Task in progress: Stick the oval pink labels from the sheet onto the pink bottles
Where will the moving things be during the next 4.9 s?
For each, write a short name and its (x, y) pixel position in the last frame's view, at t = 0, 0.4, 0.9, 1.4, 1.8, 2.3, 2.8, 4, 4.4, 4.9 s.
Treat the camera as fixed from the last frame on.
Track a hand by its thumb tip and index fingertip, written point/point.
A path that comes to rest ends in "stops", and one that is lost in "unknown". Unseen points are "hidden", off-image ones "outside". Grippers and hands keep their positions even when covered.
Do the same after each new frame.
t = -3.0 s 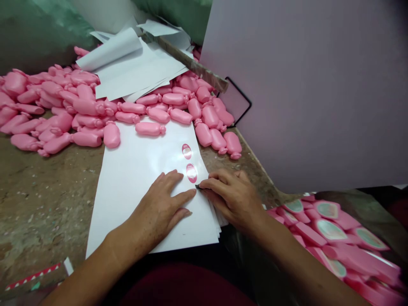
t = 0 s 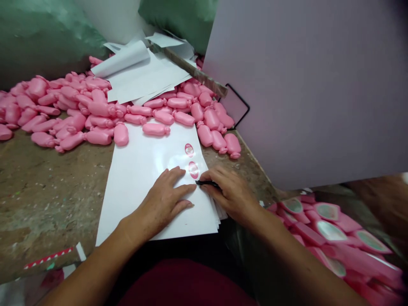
oval pink label: (194, 170) (197, 167) (183, 187) (214, 201) (189, 204) (172, 219) (160, 239) (161, 230) stops
small pink bottle: (121, 134) (121, 134) (121, 134) (121, 134) (123, 131) (142, 203) (156, 226) (158, 222) (158, 221) (158, 218)
small black blade tool: (205, 183) (209, 170) (213, 211) (253, 193) (217, 196) (194, 203) (181, 219) (183, 211) stops
left hand: (191, 202)/(194, 187) (190, 202)/(194, 187) (167, 197)/(163, 182) (141, 186)/(141, 176) (128, 130)/(120, 125) (151, 208)/(149, 194) (128, 212)/(158, 201) (137, 210)/(161, 198) (139, 210)/(161, 197) (154, 211)/(161, 195)
right hand: (204, 182)/(200, 182) (212, 172)/(204, 167) (195, 210)/(188, 201) (221, 199)/(216, 202) (196, 197)/(195, 203) (175, 213)/(178, 213) (158, 229)/(164, 232) (159, 222)/(166, 223) stops

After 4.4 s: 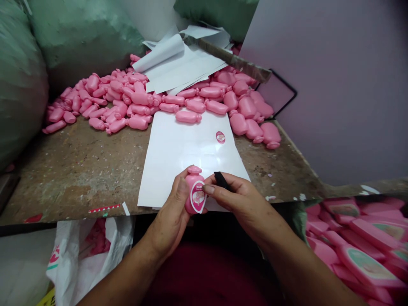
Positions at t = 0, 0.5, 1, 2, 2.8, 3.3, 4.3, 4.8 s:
oval pink label: (198, 197) (198, 197) (199, 195) (194, 196) (195, 202) (208, 203) (188, 192) (190, 195)
small pink bottle: (194, 191) (193, 189) (196, 189) (193, 193) (189, 195) (204, 201) (186, 189) (189, 192)
small black blade tool: (221, 181) (220, 182) (229, 189) (231, 194) (325, 234) (393, 272) (200, 214) (200, 219)
left hand: (184, 173)/(198, 170) (194, 178)/(198, 169) (198, 181)/(200, 169) (183, 180)/(200, 173) (203, 200)/(198, 176) (207, 191)/(215, 182) (176, 172)/(189, 172) (178, 176)/(195, 177)
right hand: (199, 187)/(202, 192) (198, 187)/(201, 191) (214, 187)/(212, 177) (213, 191)/(212, 185) (299, 232)/(292, 217) (362, 257)/(352, 247) (201, 213)/(195, 209) (203, 216)/(197, 213)

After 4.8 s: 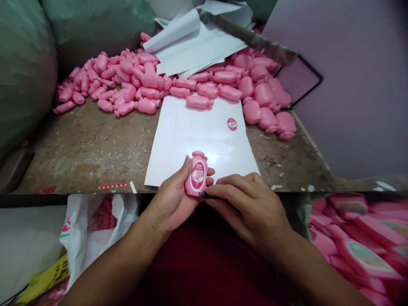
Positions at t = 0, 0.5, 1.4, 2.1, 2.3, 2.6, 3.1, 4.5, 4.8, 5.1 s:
oval pink label: (198, 176) (200, 174) (209, 178) (207, 178) (210, 176) (205, 173) (206, 170) (201, 164) (211, 173) (211, 173)
small pink bottle: (196, 174) (198, 174) (207, 176) (203, 177) (206, 177) (202, 174) (202, 173) (194, 160) (204, 159) (203, 159)
small black blade tool: (208, 196) hidden hidden (218, 194) (227, 189) (249, 175) (224, 189) (256, 187) (233, 159) (236, 164)
left hand: (187, 157)/(204, 159) (190, 157)/(207, 160) (200, 162)/(215, 159) (195, 158)/(209, 156) (198, 156)/(213, 155) (194, 154)/(209, 153) (197, 153)/(209, 153) (188, 147)/(198, 143) (195, 158)/(202, 142) (198, 154)/(204, 144)

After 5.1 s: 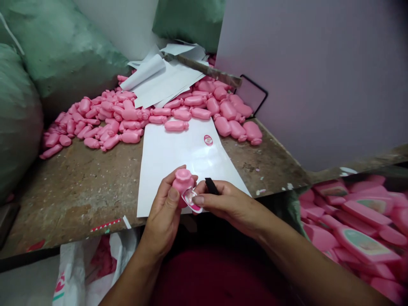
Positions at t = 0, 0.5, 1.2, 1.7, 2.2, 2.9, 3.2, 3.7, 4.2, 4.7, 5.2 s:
oval pink label: (192, 199) (187, 196) (183, 191) (181, 191) (187, 197) (195, 212) (197, 199) (212, 171) (192, 196) (186, 201) (184, 202)
small pink bottle: (182, 187) (177, 184) (177, 186) (171, 185) (162, 188) (161, 198) (164, 200) (181, 208) (167, 193) (179, 196) (179, 197)
small black blade tool: (211, 186) (207, 189) (204, 191) (202, 192) (208, 196) (216, 193) (226, 189) (238, 161) (213, 184) (206, 186) (201, 186)
left hand: (175, 184)/(182, 171) (169, 180)/(173, 169) (168, 175)/(175, 169) (156, 170)/(161, 164) (183, 187)/(166, 168) (188, 196)/(168, 171) (181, 192)/(165, 175) (203, 208)/(185, 187) (191, 192)/(173, 175) (160, 175)/(177, 173) (158, 176)/(180, 174)
right hand: (189, 198)/(197, 202) (183, 197)/(196, 201) (182, 195)/(191, 200) (180, 193)/(192, 203) (182, 198)/(197, 205) (186, 204)/(198, 210) (196, 192)/(206, 204) (208, 167)/(210, 176) (193, 184)/(197, 195) (185, 189)/(188, 200) (180, 193)/(182, 197)

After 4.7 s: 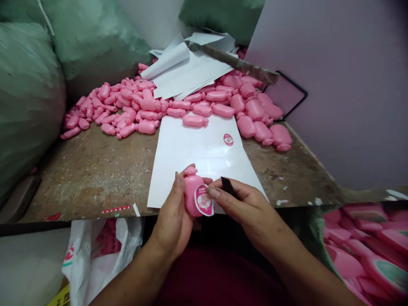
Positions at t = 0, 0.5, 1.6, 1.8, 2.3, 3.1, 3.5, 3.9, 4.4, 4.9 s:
oval pink label: (204, 200) (201, 200) (200, 196) (200, 196) (203, 197) (201, 196) (201, 195) (199, 194) stops
small black blade tool: (228, 187) (222, 186) (222, 184) (220, 184) (221, 183) (221, 182) (220, 181) stops
left hand: (178, 168)/(194, 169) (177, 170)/(196, 171) (179, 168)/(196, 169) (181, 170)/(196, 169) (200, 182)/(195, 170) (186, 175)/(197, 171) (181, 174)/(196, 169) (181, 174)/(196, 168) (182, 173)/(195, 169) (184, 171)/(194, 169)
right hand: (205, 187)/(205, 199) (199, 190)/(198, 195) (199, 185)/(200, 194) (198, 186)/(198, 193) (198, 185)/(200, 193) (197, 189)/(198, 192) (198, 189)/(199, 190) (197, 184)/(197, 190) stops

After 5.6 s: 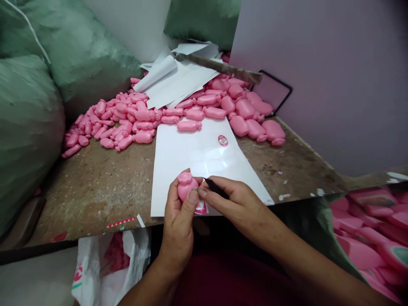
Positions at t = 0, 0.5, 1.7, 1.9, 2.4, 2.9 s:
oval pink label: (200, 204) (197, 203) (193, 196) (193, 194) (193, 193) (187, 190)
small black blade tool: (215, 188) (213, 190) (209, 219) (206, 221) (207, 218) (224, 237)
left hand: (192, 188)/(188, 174) (190, 187)/(186, 175) (186, 181)/(192, 176) (187, 181)/(193, 175) (185, 178)/(192, 174) (179, 175)/(184, 171)
right hand: (195, 188)/(201, 199) (195, 189)/(202, 202) (206, 201)/(193, 205) (206, 197)/(193, 204) (206, 198)/(192, 202) (227, 208)/(200, 210)

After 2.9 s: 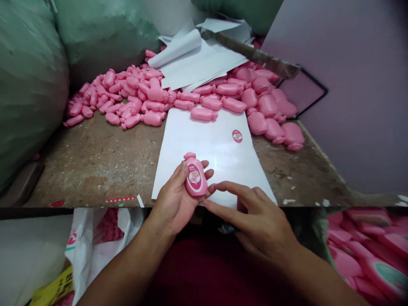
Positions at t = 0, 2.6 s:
left hand: (189, 162)/(194, 158) (133, 139)/(135, 133)

